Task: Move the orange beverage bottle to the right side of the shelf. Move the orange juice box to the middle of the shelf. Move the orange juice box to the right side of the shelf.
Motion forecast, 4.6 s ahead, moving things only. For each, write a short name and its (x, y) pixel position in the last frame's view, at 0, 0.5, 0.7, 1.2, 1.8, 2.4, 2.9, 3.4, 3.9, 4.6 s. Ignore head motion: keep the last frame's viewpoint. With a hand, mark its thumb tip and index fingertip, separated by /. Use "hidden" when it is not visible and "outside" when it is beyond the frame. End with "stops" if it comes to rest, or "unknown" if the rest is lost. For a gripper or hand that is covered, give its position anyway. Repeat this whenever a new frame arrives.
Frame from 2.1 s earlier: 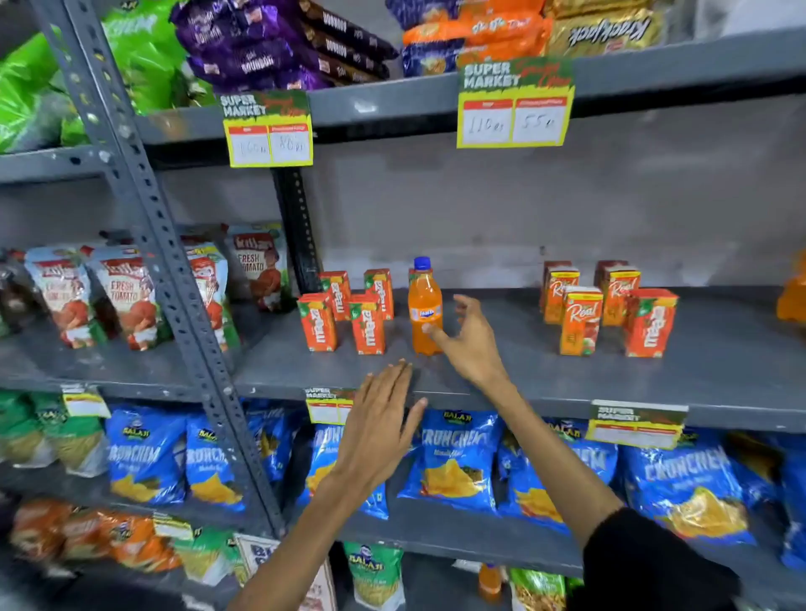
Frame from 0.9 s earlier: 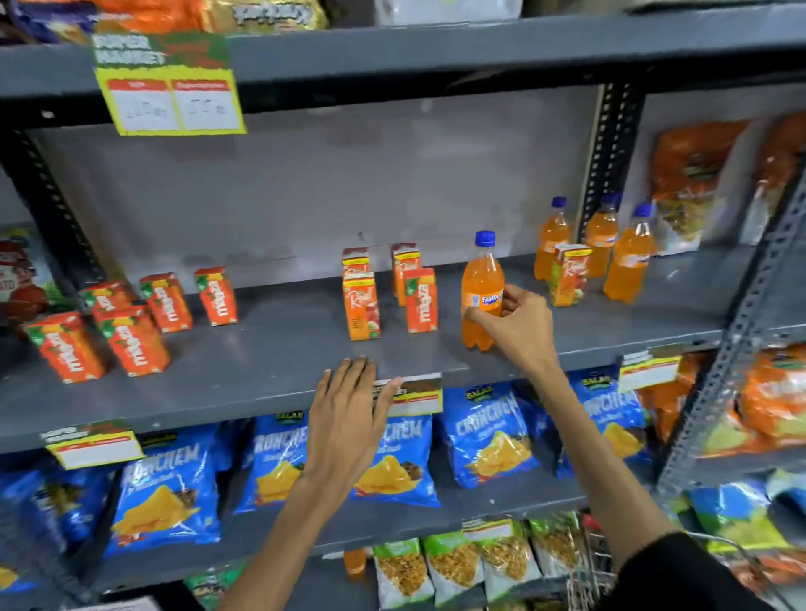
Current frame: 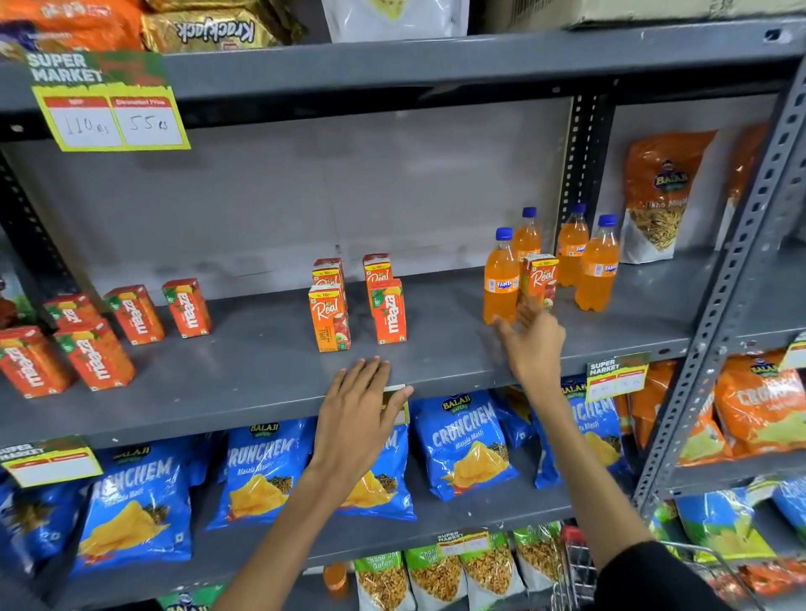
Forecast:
orange Maaza juice box: (389, 311) (390, 307) (394, 312) (253, 340) (171, 343) stops
orange Real juice box: (539, 282) (539, 282) (539, 282) (539, 282) (539, 282) (539, 282) (539, 284) (540, 286) (459, 317) (387, 312)
left hand: (403, 391)/(381, 366) (344, 400)/(326, 374) (339, 401)/(322, 373) (223, 428)/(209, 400) (149, 436)/(148, 407) (264, 424)/(250, 394) (385, 405)/(362, 378) (387, 397)/(366, 373) (375, 396)/(352, 371) (373, 394)/(352, 370)
right hand: (489, 318)/(507, 304) (366, 324)/(395, 314) (375, 327)/(394, 319) (218, 361)/(247, 346) (140, 364)/(171, 347) (340, 327)/(349, 326) (525, 307)/(563, 293) (525, 303)/(545, 295) (437, 340)/(468, 322) (372, 333)/(409, 312)

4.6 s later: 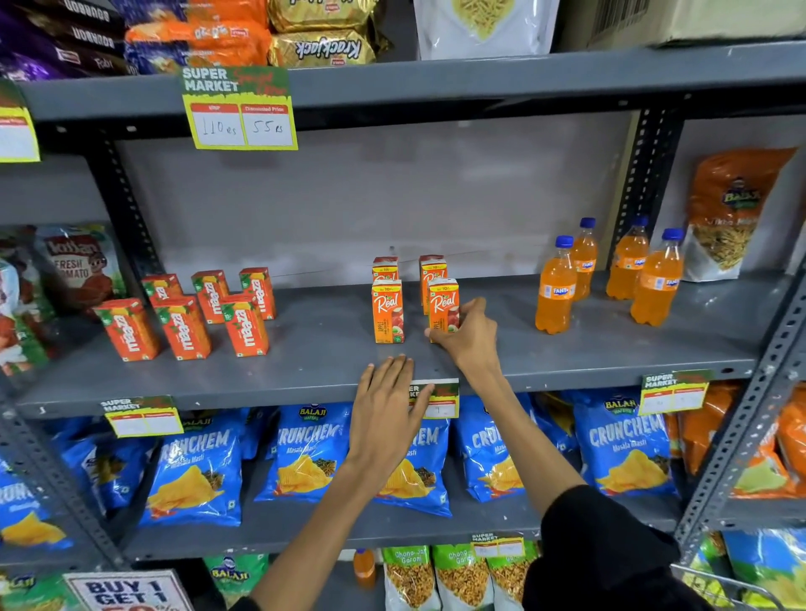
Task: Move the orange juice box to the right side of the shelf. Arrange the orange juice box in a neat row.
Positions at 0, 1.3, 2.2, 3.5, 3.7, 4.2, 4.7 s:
orange Fanta bottle: (557, 287) (591, 284) stops
left hand: (428, 385)/(408, 361) (457, 384)/(432, 357) (192, 350)/(156, 334) (322, 336)/(307, 322) (385, 332)/(352, 312) (391, 331)/(366, 323) (402, 328)/(371, 320)
right hand: (428, 329)/(463, 312) (569, 318)/(608, 303) (221, 348)/(266, 326) (369, 322)/(385, 308) (425, 322)/(457, 306) (421, 334)/(452, 317) (423, 333)/(453, 315)

